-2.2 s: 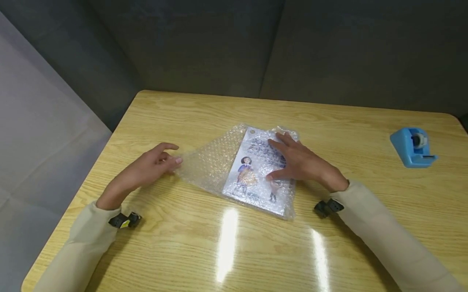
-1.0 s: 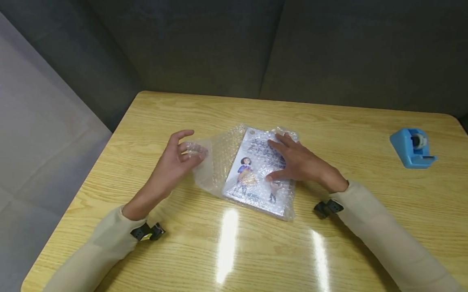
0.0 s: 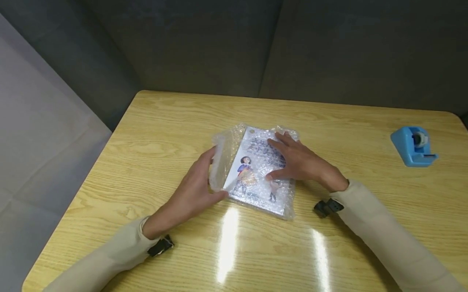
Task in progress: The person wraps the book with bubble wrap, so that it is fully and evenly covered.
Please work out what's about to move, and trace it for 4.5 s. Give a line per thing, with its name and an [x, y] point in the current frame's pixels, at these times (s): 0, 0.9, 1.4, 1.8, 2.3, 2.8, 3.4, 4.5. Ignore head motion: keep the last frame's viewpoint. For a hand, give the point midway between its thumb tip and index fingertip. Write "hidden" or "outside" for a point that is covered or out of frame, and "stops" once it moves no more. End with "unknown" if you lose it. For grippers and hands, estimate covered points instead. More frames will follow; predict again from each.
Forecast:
left hand: [229, 169] [250, 174] [261, 182] [263, 187] [263, 195] [264, 190] [263, 183] [265, 183]

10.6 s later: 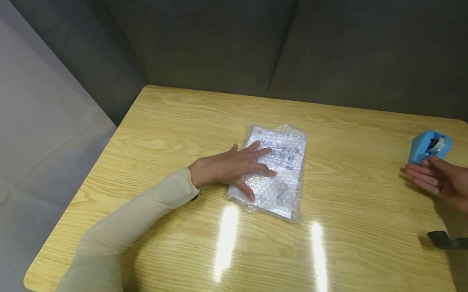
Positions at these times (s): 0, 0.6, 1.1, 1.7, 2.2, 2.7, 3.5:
piece of clear tape: hidden hidden hidden [421, 167] [401, 164] [389, 165] [329, 154]

